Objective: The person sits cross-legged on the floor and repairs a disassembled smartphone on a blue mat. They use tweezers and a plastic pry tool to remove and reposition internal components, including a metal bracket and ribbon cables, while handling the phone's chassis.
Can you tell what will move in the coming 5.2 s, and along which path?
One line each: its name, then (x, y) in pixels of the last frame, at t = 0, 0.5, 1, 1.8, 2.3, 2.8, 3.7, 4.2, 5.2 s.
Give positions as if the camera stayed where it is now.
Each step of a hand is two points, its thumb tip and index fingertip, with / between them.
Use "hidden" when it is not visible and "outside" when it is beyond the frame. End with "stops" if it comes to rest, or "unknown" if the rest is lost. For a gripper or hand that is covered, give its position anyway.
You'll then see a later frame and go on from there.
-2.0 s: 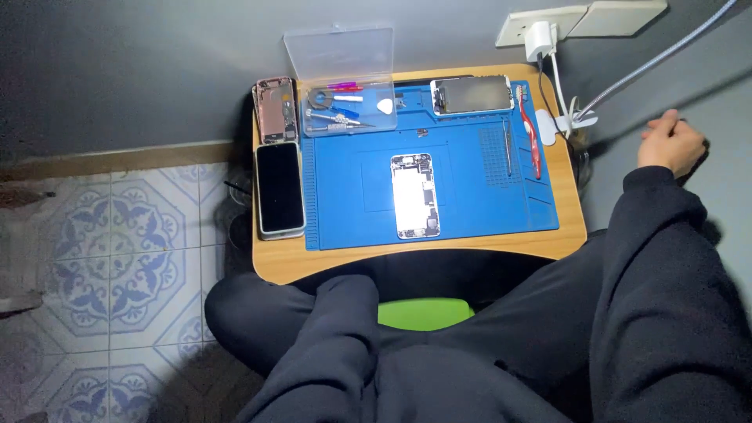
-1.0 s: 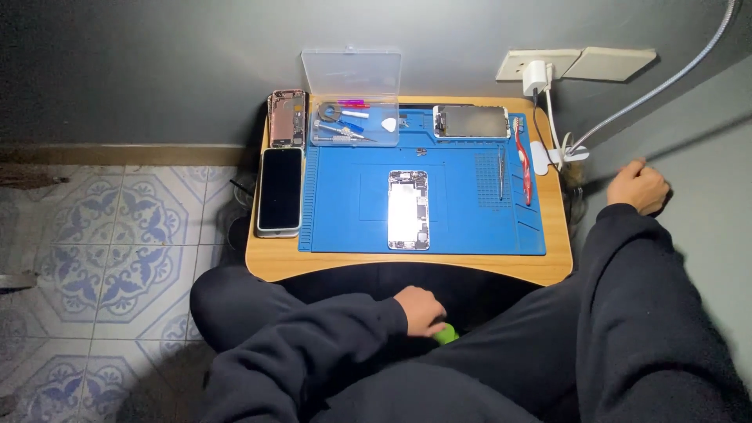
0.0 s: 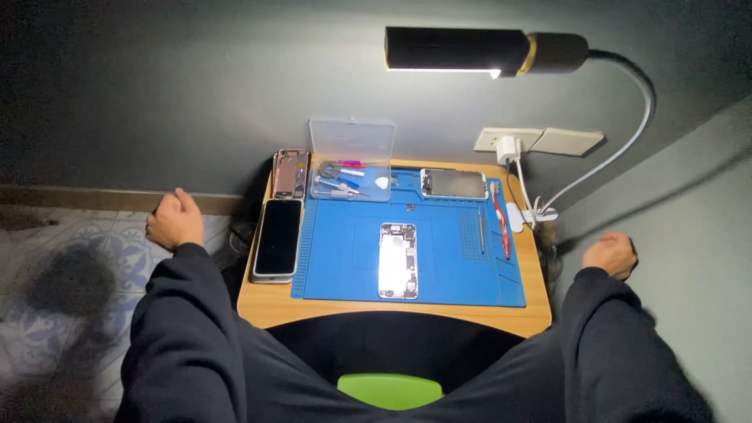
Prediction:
left hand: (176, 188)/(179, 213) (193, 206)/(199, 224) (207, 208)/(211, 216) (181, 201)/(178, 221) (217, 248)/(210, 270) (250, 304)/(229, 303) (216, 283)/(205, 313) (213, 292)/(192, 321) (220, 300)/(200, 322)
right hand: (610, 251)/(599, 237) (608, 233)/(602, 252) (596, 225)/(588, 249) (562, 237)/(562, 242) unknown

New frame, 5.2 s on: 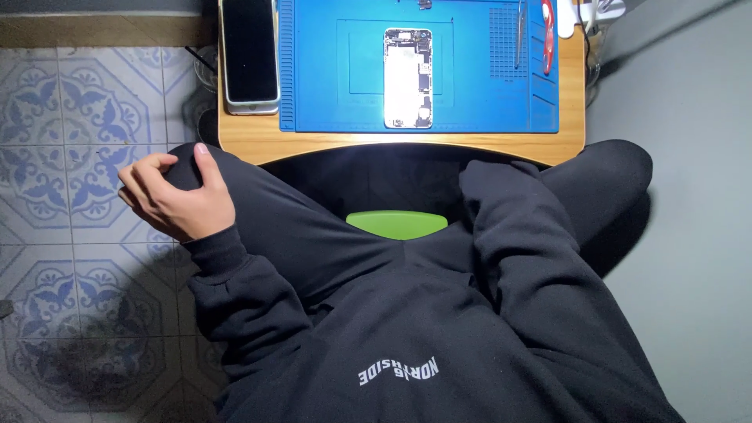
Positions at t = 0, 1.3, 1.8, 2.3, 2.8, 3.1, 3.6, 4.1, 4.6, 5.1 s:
metal tweezers: (518, 35) hidden hidden (481, 32) outside outside (373, 7) (372, 10) (376, 7) (432, 9)
left hand: (198, 148)/(180, 173) (391, 67)/(376, 50) (391, 86)/(388, 61) (388, 91)/(389, 77) (389, 89)/(384, 76) (395, 88)/(388, 74) (393, 88)/(387, 75) (393, 86)/(386, 74) (394, 87)/(386, 74) (394, 76)/(388, 68)
right hand: (420, 239)/(413, 227) (525, 9)/(527, 15) (517, 13)/(515, 12) (488, 30)/(480, 12) outside outside (355, 7)/(355, 6) (355, 9)/(355, 8) (356, 9)/(355, 8) (399, 9)/(399, 13)

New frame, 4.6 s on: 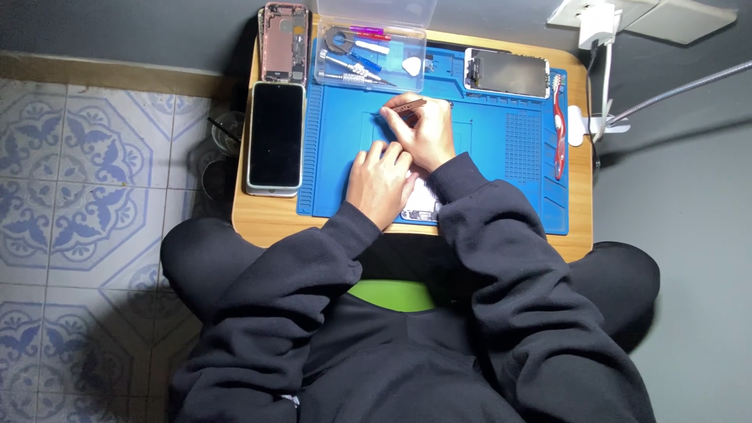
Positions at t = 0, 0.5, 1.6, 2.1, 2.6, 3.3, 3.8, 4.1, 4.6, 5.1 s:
metal tweezers: (403, 108) (459, 121) (457, 174) (494, 178) (484, 187) (478, 191) (480, 188) (480, 186) (479, 181) (474, 177)
left hand: (413, 178)/(406, 166) (415, 171)/(410, 163) (421, 159)/(425, 157) (432, 163)/(427, 159) (433, 165)/(428, 162) (433, 167)/(430, 166) (433, 166)/(430, 164) (433, 166)/(430, 163) (432, 165)/(430, 161) (424, 161)/(425, 158)
right hand: (385, 108)/(384, 108) (429, 118)/(427, 121) (440, 166)/(444, 167) (465, 155)/(471, 158) (454, 173)/(454, 173) (452, 178)/(449, 179) (453, 172)/(451, 174) (453, 173)/(451, 173) (450, 170)/(449, 172) (447, 164)/(449, 167)

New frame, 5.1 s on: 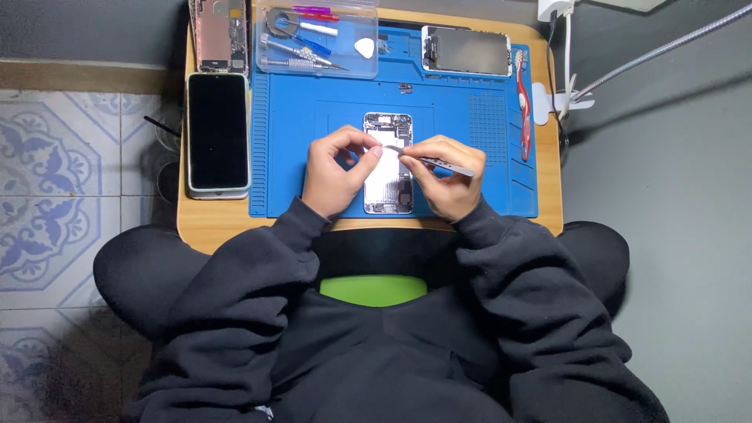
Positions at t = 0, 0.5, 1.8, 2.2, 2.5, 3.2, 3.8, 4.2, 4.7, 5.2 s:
metal tweezers: (432, 162) (424, 119) (406, 113) (405, 114) (407, 117) (463, 114) (502, 111) (505, 108) (494, 116) (494, 116)
left hand: (381, 147)/(382, 144) (375, 152)/(370, 141) (379, 157)/(375, 130) (379, 157)/(375, 130) (379, 157)/(377, 130) (362, 160)/(370, 140) (367, 163)/(368, 150) (366, 165)/(368, 151) (374, 161)/(373, 133) (390, 159)/(373, 126)
right hand: (403, 150)/(405, 153) (403, 114)/(399, 118) (390, 107)/(392, 122) (390, 108)/(390, 123) (390, 111)/(390, 123) (506, 103)/(493, 91) (502, 108)/(505, 89) (503, 107)/(509, 88) (492, 108)/(505, 88) (346, 46)/(347, 42)

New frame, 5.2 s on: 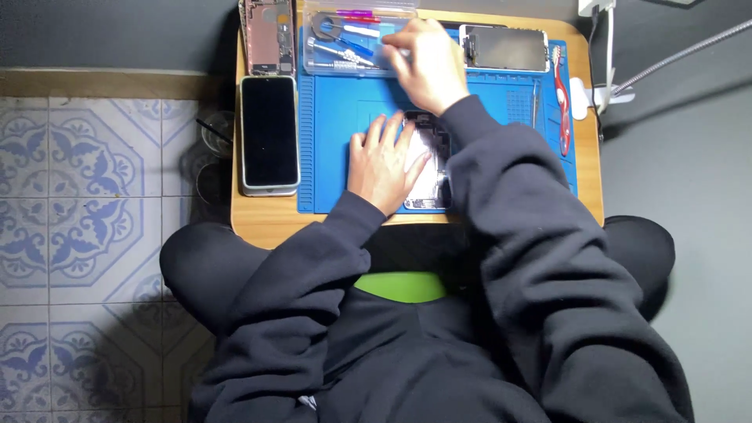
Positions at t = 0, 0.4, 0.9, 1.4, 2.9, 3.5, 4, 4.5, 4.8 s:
small blue-handled screwdriver: (355, 47) (382, 38) (442, 76) (423, 84) (426, 98) stops
right hand: (387, 45)/(386, 40) (373, 44)/(380, 40) (435, 77)/(440, 68) (420, 90)/(424, 71) (416, 106)/(434, 83) (423, 94)/(427, 84) stops

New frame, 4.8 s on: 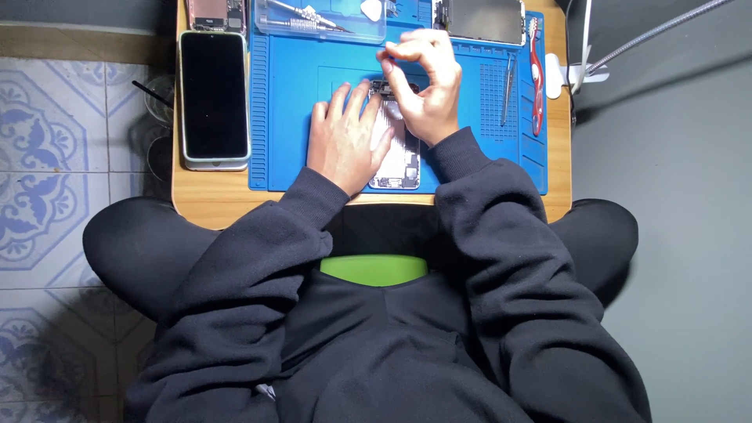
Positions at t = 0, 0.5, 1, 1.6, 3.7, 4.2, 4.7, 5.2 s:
small blue-handled screwdriver: (385, 60) (387, 63) (376, 72) (390, 68) hidden hidden hidden hidden
right hand: (385, 61)/(387, 54) (384, 58)/(386, 53) (370, 66)/(378, 63) (386, 68)/(390, 58) unknown

